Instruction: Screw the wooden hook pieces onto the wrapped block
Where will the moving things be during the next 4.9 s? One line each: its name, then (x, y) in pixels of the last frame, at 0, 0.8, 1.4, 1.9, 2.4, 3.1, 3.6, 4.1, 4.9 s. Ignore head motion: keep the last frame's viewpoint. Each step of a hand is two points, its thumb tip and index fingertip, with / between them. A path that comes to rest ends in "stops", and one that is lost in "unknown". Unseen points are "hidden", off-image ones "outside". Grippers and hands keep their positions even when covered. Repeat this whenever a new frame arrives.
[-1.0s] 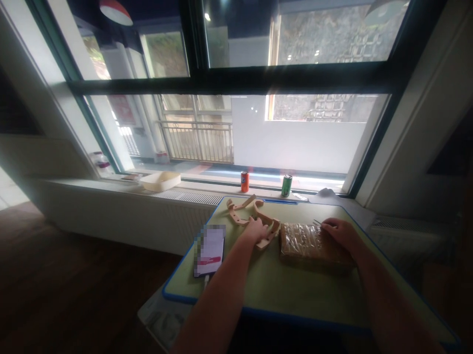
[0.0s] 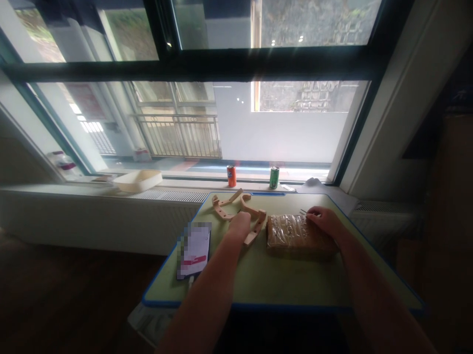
black-handled screwdriver: (308, 212) (308, 213) (313, 214) (318, 214) (319, 209) (321, 209) (316, 212) stops
curved wooden hook piece: (256, 227) (258, 227) (257, 226) (259, 224) (259, 235) (255, 229) (265, 214) (268, 217) (269, 230)
left hand: (249, 223)/(249, 224) (248, 220)/(247, 221) (244, 208)/(247, 209) (263, 228)/(250, 231) (264, 234)/(255, 237) (261, 224)/(253, 230) (271, 221)/(264, 229) (273, 227)/(270, 232) (278, 220)/(274, 221)
right hand: (309, 215)/(307, 216) (310, 215)/(307, 215) (320, 215)/(318, 212) (320, 218)/(320, 218) (308, 213)/(313, 219) (314, 213)/(319, 220) (309, 216)/(314, 223) stops

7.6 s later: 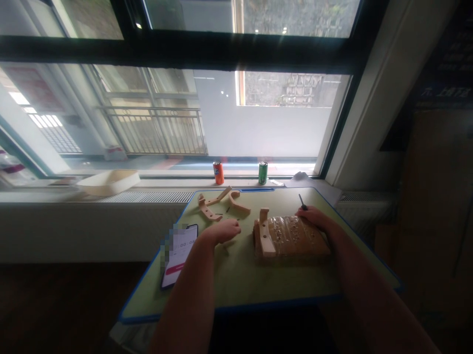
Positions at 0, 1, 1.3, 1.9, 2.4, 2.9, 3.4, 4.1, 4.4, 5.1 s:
black-handled screwdriver: (304, 206) (304, 205) (302, 205) (303, 205) (287, 184) (264, 196) (266, 202) (268, 201) (267, 200) (271, 201)
left hand: (242, 232)/(240, 234) (264, 221)/(266, 220) (265, 225)/(267, 223) (265, 227)/(264, 226) (264, 228)/(264, 228) (264, 228)/(265, 227) (265, 228)/(266, 225) stops
right hand: (297, 214)/(302, 217) (296, 213)/(300, 217) (296, 213)/(300, 217) (296, 212)/(299, 217) (290, 190)/(284, 180) (266, 197)/(264, 193) (264, 202)/(267, 199) (263, 198)/(271, 198) (264, 192)/(259, 188) (272, 193)/(267, 190)

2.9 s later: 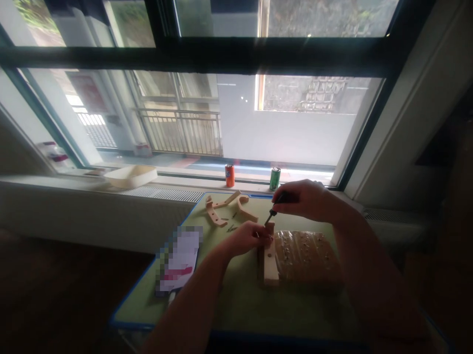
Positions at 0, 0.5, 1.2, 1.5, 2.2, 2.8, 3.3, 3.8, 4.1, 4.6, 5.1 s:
black-handled screwdriver: (274, 209) (276, 216) (278, 215) (277, 213) (282, 215) (283, 212) (280, 211) (283, 211) (282, 213) stops
right hand: (276, 211)/(274, 205) (274, 216)/(277, 212) (273, 210)/(282, 210) (275, 204)/(270, 198) (283, 206)/(279, 202) (285, 202)/(280, 200) (282, 198)/(277, 198) (280, 199)/(278, 195) (284, 199)/(289, 208) (283, 202)/(280, 203) (280, 204)/(277, 203)

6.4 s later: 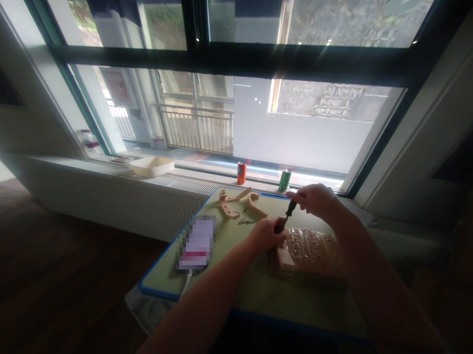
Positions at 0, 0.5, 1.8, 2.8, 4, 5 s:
right hand: (290, 195)/(299, 207) (284, 198)/(292, 205) (291, 196)/(284, 196) (285, 198)/(286, 199) (300, 207)/(301, 199) (294, 208)/(291, 200)

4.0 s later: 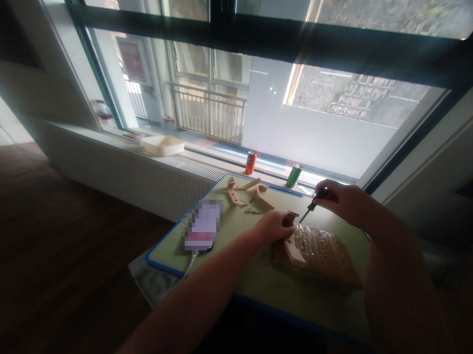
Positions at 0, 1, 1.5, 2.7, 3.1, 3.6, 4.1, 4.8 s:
black-handled screwdriver: (313, 205) (304, 206) (304, 206) (302, 206) (306, 208) (302, 210) stops
left hand: (296, 230)/(293, 227) (290, 237)/(293, 229) (291, 239)/(295, 228) (291, 240)/(297, 227) (293, 239)/(296, 229) (293, 215)/(289, 217) (301, 217)/(300, 211) (300, 217)/(300, 213)
right hand: (315, 203)/(316, 195) (308, 203)/(305, 195) (305, 191)/(313, 201) (309, 195)/(314, 204) (313, 195)/(320, 204) (308, 198)/(314, 207) (305, 200)/(310, 208) (298, 193)/(304, 198)

